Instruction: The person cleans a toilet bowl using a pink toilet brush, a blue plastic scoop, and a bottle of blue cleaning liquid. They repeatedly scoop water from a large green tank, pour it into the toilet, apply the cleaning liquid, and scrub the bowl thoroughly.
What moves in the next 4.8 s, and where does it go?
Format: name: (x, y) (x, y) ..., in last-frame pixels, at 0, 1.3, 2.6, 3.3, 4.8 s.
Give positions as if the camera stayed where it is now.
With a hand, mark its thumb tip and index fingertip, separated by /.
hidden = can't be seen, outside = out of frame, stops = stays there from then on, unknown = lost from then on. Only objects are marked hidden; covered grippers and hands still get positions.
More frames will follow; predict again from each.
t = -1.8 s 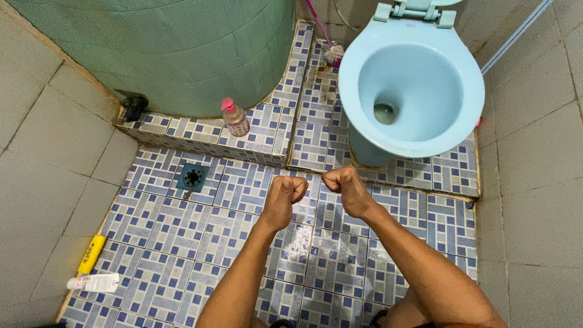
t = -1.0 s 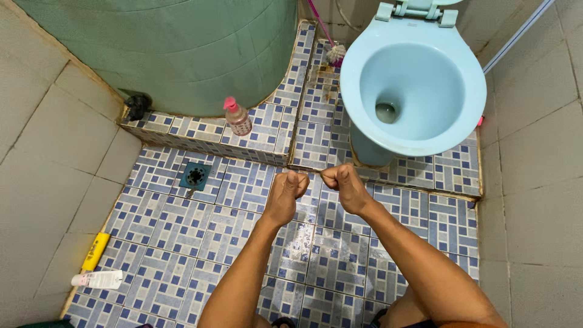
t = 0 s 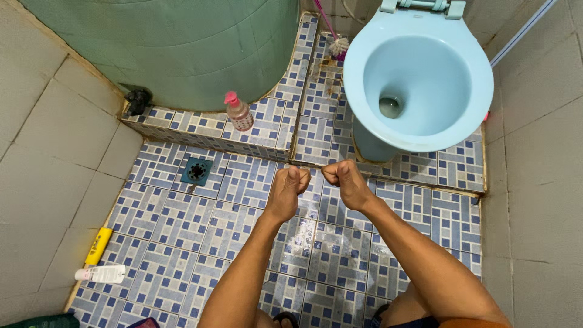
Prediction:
left hand: (289, 171)/(290, 190) (296, 175)/(295, 198) (289, 161)/(304, 171) (338, 312)/(328, 308) (352, 140)/(348, 129)
right hand: (349, 168)/(347, 179) (329, 173)/(332, 193) (362, 171)/(352, 189) (439, 248)/(442, 259) (372, 182)/(383, 157)

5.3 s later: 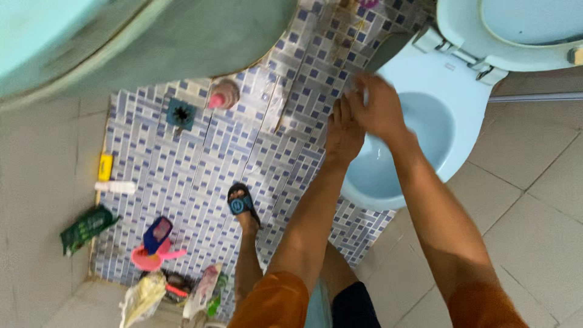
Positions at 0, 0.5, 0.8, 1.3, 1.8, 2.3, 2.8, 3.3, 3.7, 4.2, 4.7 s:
pink toilet brush: (367, 3) (375, 44) (381, 72) (392, 128) (379, 181) (375, 161) (371, 158) (340, 179) (248, 11) outside outside
left hand: (361, 122)/(355, 97) (361, 122)/(357, 96) (364, 123)/(351, 98) (362, 123)/(350, 98) (352, 133)/(345, 107) (344, 184)/(336, 156) (339, 209)/(331, 185) (317, 220)/(313, 204) (101, 125)/(60, 65) outside outside

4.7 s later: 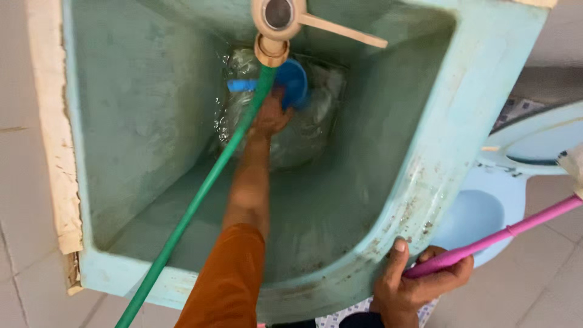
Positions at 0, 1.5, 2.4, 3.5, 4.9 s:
pink toilet brush: (515, 229) (512, 201) (522, 293) (487, 292) (450, 227)
blue plastic scoop: (285, 84) (330, 124) outside (500, 289) (474, 273)
left hand: (283, 105)/(274, 91) (306, 135)/(297, 120) outside (474, 302)/(468, 291) (456, 293)/(449, 285)
right hand: (401, 241)/(461, 251) (399, 250)/(462, 254) outside/(508, 314) (481, 319)/(479, 308) (449, 252)/(448, 247)

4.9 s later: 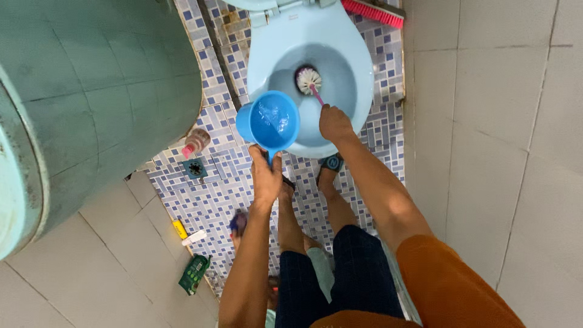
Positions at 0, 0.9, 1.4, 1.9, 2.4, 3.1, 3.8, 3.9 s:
pink toilet brush: (315, 92) (311, 135) (313, 140) (322, 130) (314, 112) (304, 89) (316, 122) (308, 135)
blue plastic scoop: (270, 122) (277, 115) (282, 116) (283, 117) (285, 122) (283, 119) (271, 107) (269, 107)
left hand: (277, 155)/(265, 150) (286, 147)/(276, 138) (288, 147)/(276, 142) (287, 148)/(274, 141) (289, 152)/(276, 147) (286, 151)/(273, 144) (283, 145)/(277, 136) (283, 143)/(277, 136)
right hand: (325, 120)/(327, 115) (320, 151)/(317, 145) (324, 164)/(325, 149) (333, 158)/(335, 143) (325, 149)/(324, 134) (322, 127)/(323, 118) (326, 150)/(328, 140) (320, 155)/(321, 145)

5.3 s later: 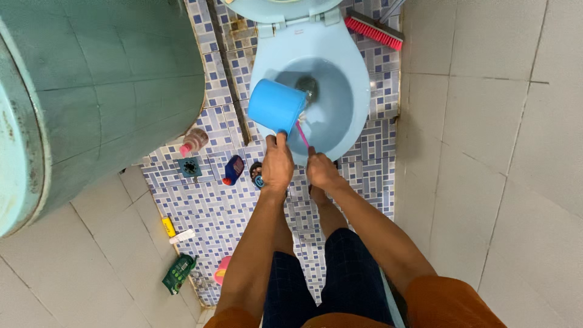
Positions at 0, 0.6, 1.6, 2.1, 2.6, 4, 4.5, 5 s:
pink toilet brush: (302, 133) (311, 131) (316, 138) (313, 143) (254, 177) (43, 104) outside outside
blue plastic scoop: (277, 107) (280, 106) outside outside outside outside outside (10, 70)
left hand: (285, 148)/(284, 134) (278, 153)/(282, 139) outside outside (262, 200)/(269, 202) (48, 141)/(63, 125) outside (9, 139)/(38, 128)
right hand: (311, 160)/(312, 147) (318, 154)/(320, 144) (329, 162)/(329, 153) (325, 172)/(326, 163) (271, 213)/(271, 198) outside (12, 44)/(21, 37) (27, 81)/(39, 69)

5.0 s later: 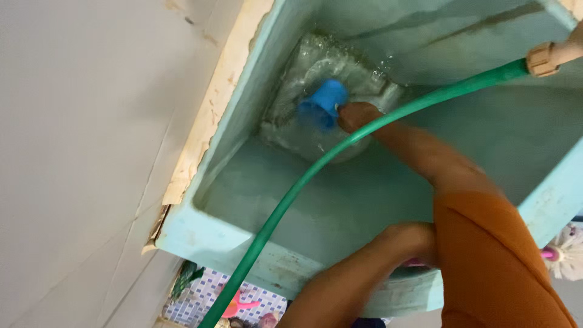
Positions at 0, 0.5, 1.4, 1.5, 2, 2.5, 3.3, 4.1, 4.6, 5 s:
pink toilet brush: (545, 254) (469, 239) outside outside outside (403, 325) (414, 297) (423, 301) (447, 318) (453, 326)
blue plastic scoop: (324, 104) (335, 176) outside (566, 325) outside hidden hidden hidden hidden hidden
blue cleaner bottle with red cap: (308, 236) (308, 236) (308, 236) (308, 236) (308, 236) (308, 236) (308, 246) (389, 305) (434, 305) (432, 290)
left hand: (461, 270)/(458, 263) (449, 257)/(447, 244) outside outside outside outside (309, 246)/(295, 238) (386, 300)/(389, 293) (423, 302)/(428, 296) (421, 286)/(428, 279)
right hand: (341, 131)/(345, 124) (372, 173)/(383, 170) outside outside outside outside (403, 301)/(398, 302) (412, 308)/(411, 302) (433, 324)/(434, 317) outside/(442, 326)

